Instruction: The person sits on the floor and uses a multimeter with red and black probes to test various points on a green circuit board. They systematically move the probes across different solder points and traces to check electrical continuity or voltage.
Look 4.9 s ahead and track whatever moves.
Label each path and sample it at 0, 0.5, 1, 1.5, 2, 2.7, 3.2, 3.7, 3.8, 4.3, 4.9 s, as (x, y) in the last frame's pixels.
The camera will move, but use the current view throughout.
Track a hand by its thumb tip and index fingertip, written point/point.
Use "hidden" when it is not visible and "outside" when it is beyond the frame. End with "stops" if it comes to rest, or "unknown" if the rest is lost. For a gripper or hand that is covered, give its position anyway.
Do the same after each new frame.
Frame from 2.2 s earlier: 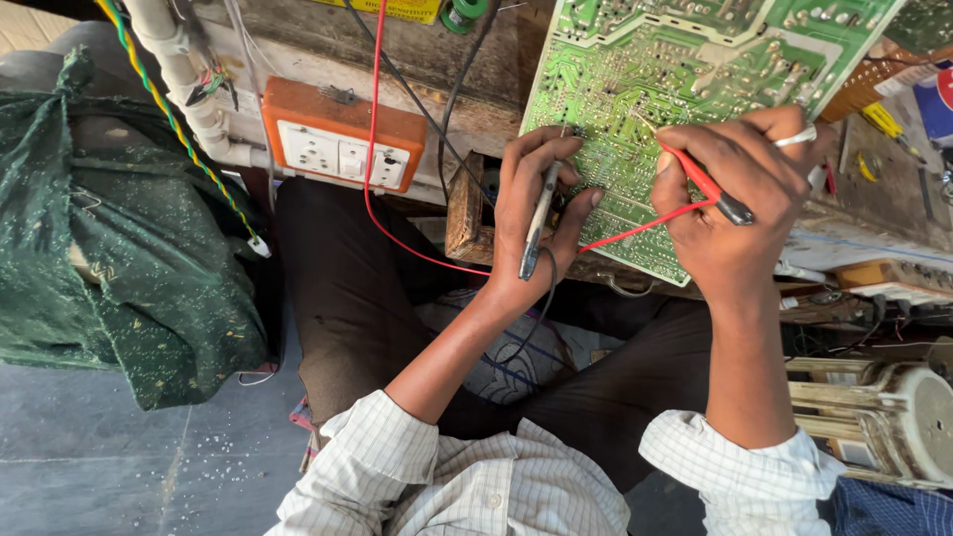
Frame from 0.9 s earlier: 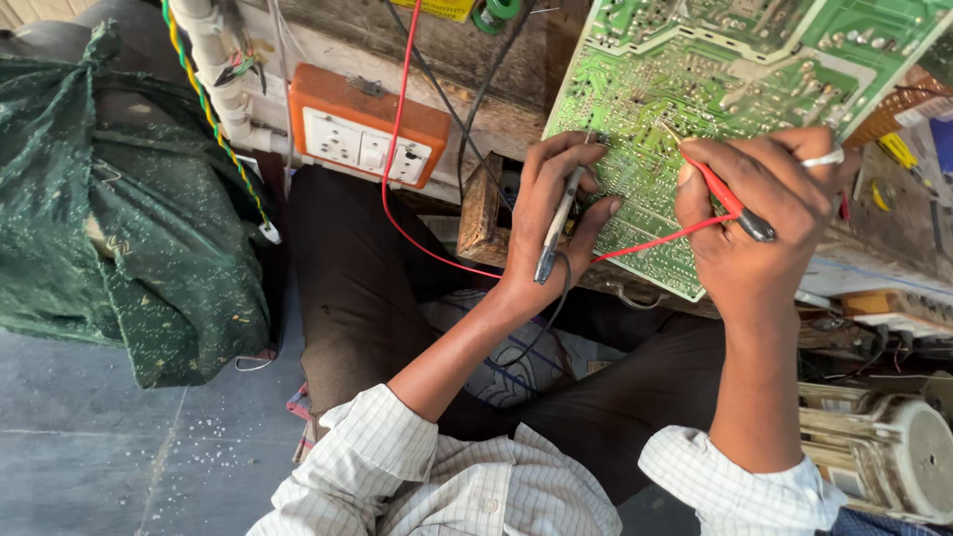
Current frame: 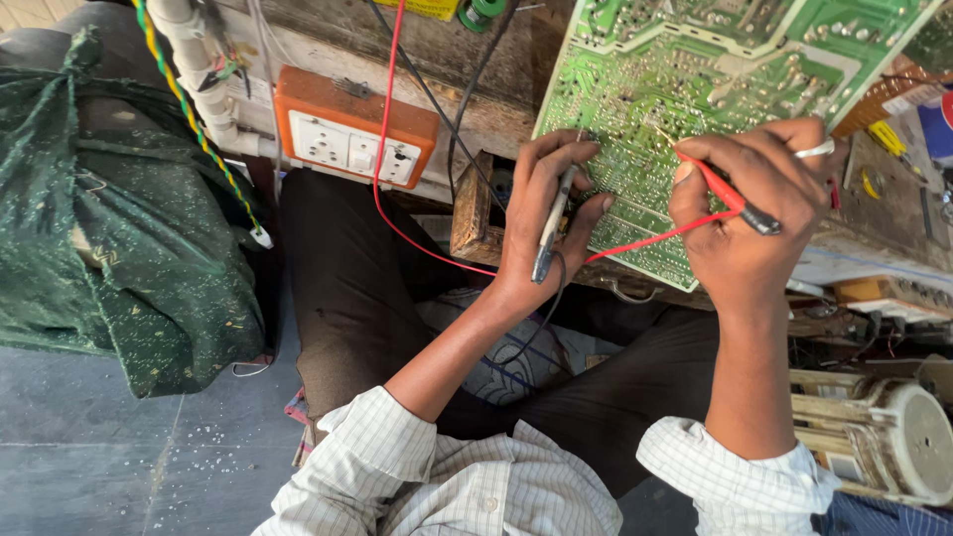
red multimeter probe: (727, 192) (728, 194) (725, 195) (725, 191) (724, 194) (732, 208) (717, 214) (714, 211) stops
black multimeter probe: (554, 220) (554, 217) (551, 218) (550, 217) (551, 220) (551, 227) (574, 227) (580, 218) stops
left hand: (609, 202)/(594, 149) (611, 201)/(595, 145) (609, 200)/(593, 145) (608, 200)/(590, 145) (610, 203)/(593, 147) (592, 193)/(598, 165) (620, 198)/(626, 160) (629, 189)/(629, 159) (629, 188)/(629, 157) stops

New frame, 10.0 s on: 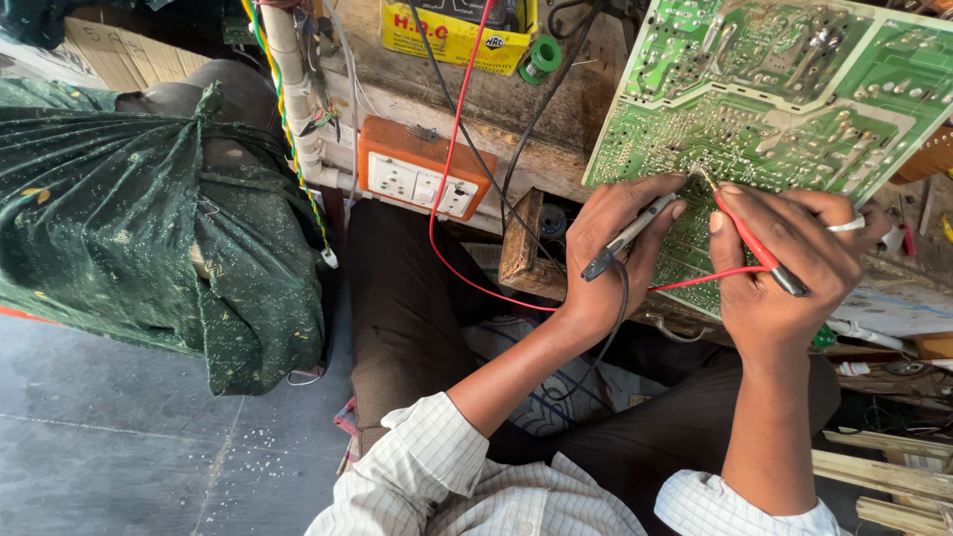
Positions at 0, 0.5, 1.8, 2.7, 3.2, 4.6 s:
red multimeter probe: (753, 244) (754, 243) (756, 245) (761, 270) (795, 307) (530, 410)
black multimeter probe: (630, 234) (629, 233) (625, 232) (593, 264) (582, 282) hidden
left hand: (681, 209)/(677, 184) (680, 209)/(675, 185) (676, 209)/(674, 186) (644, 240)/(641, 218) (633, 263)/(631, 241) (329, 341)/(356, 327)
right hand: (720, 222)/(722, 203) (722, 221)/(723, 203) (729, 212)/(729, 196) (731, 232)/(740, 213) (768, 270)/(778, 253) (657, 448)/(644, 432)

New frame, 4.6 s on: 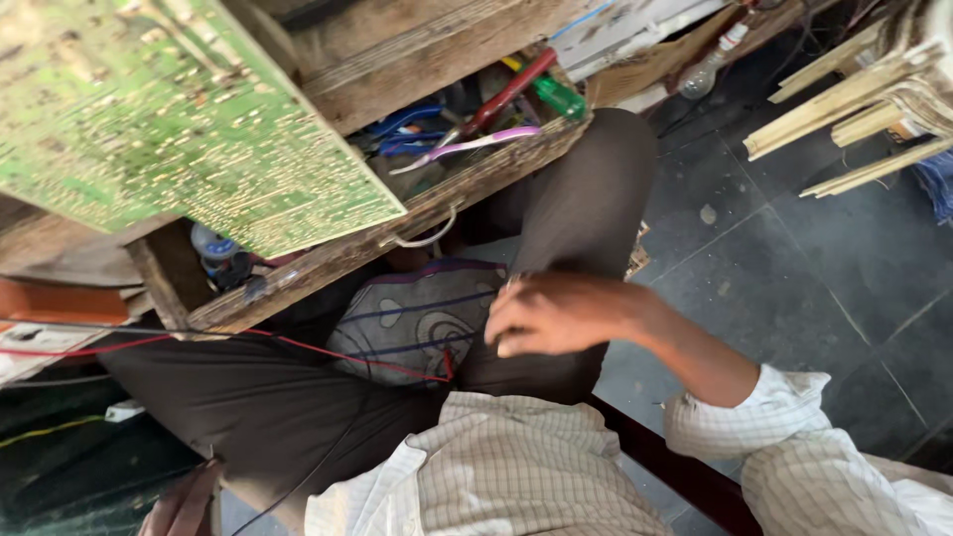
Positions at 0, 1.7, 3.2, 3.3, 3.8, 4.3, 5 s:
left hand: (204, 492)/(218, 457) (270, 452)/(262, 439) (278, 418)/(273, 412) (278, 416)/(273, 411) (279, 411)/(276, 406) stops
right hand: (506, 354)/(495, 340) outside (593, 79)/(592, 73) (588, 79)/(586, 72) (593, 72)/(590, 60) (593, 70)/(591, 63) (600, 66)/(601, 58)

